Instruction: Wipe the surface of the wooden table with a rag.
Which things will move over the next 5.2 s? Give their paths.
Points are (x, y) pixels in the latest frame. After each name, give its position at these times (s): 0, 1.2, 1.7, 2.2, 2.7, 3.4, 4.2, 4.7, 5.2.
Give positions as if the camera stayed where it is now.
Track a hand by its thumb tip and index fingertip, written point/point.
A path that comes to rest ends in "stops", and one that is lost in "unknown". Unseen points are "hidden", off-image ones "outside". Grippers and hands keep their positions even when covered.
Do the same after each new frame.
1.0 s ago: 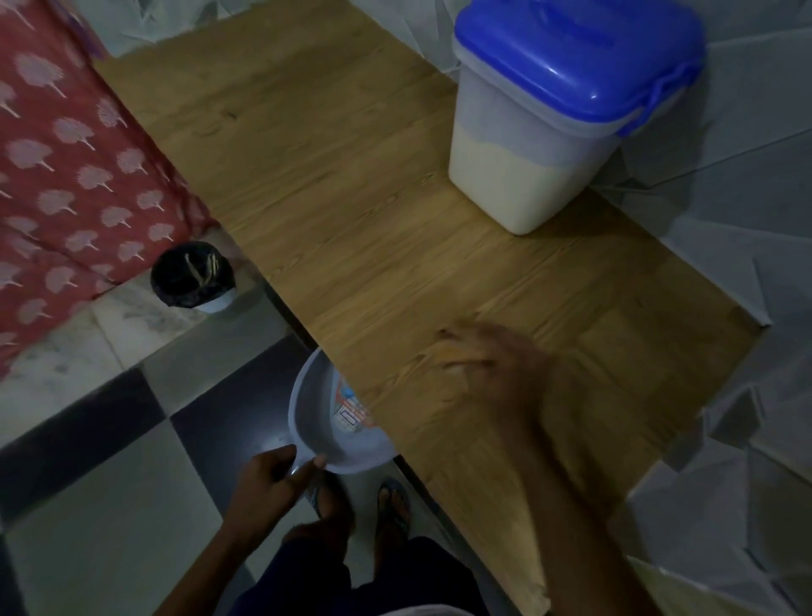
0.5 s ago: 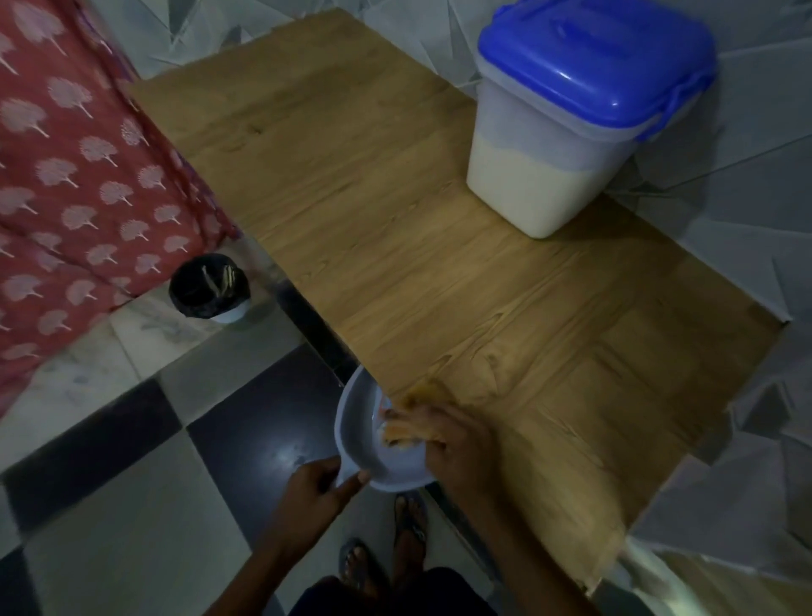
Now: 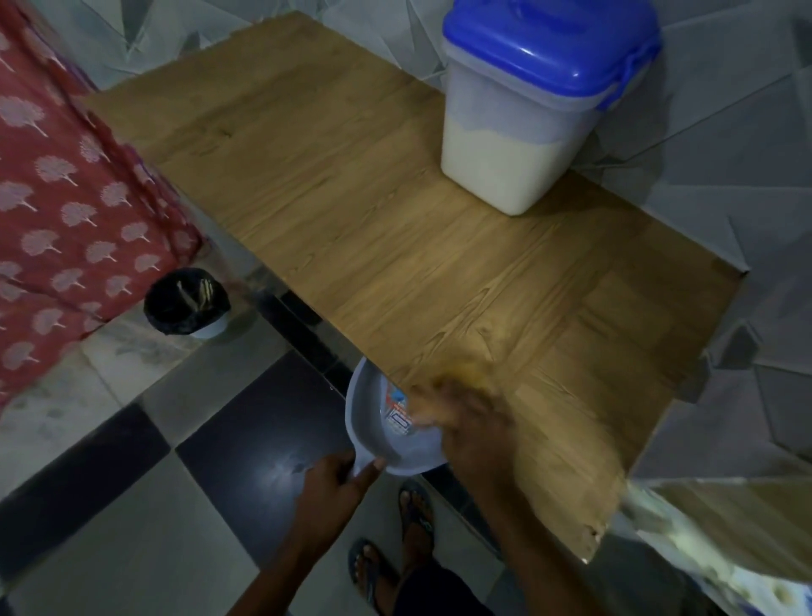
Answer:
orange rag: (450, 387) (428, 404) (390, 398) (317, 347) (185, 259) (152, 227) (189, 274) (182, 265) (192, 275)
lavender plastic dustpan: (388, 422) (389, 432) (368, 431) (271, 381) (146, 295) (116, 251) (135, 272) (154, 277) (178, 289)
left hand: (382, 454)/(364, 485) (387, 472)/(371, 502) (369, 470)/(358, 497) (266, 430)/(267, 453) (138, 335)/(140, 352) (104, 270)/(108, 285) (124, 304)/(122, 295) (142, 296)/(137, 304) (157, 307)/(152, 314)
right hand: (446, 426)/(422, 395) (440, 432)/(431, 399) (407, 414)/(390, 392) (324, 340)/(319, 317) (186, 257)/(184, 238) (152, 220)/(157, 214) (187, 272)/(193, 264) (185, 261)/(184, 256) (197, 273)/(189, 268)

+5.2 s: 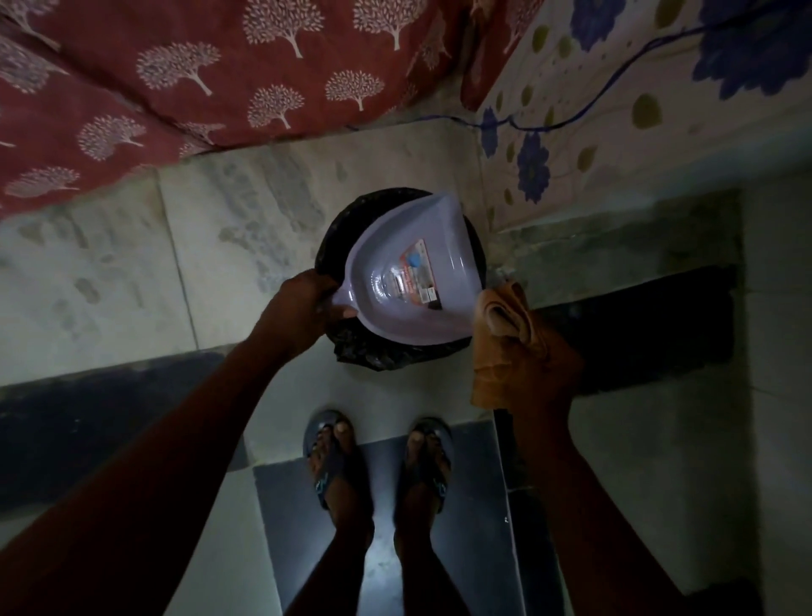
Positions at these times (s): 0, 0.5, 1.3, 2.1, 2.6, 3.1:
orange rag: (499, 340) (476, 343) hidden hidden hidden hidden
lavender plastic dustpan: (412, 273) (409, 274) (539, 367) stops
left hand: (357, 312)/(333, 304) (344, 300)/(325, 275) unknown
right hand: (511, 338)/(510, 326) (478, 342)/(489, 316) unknown

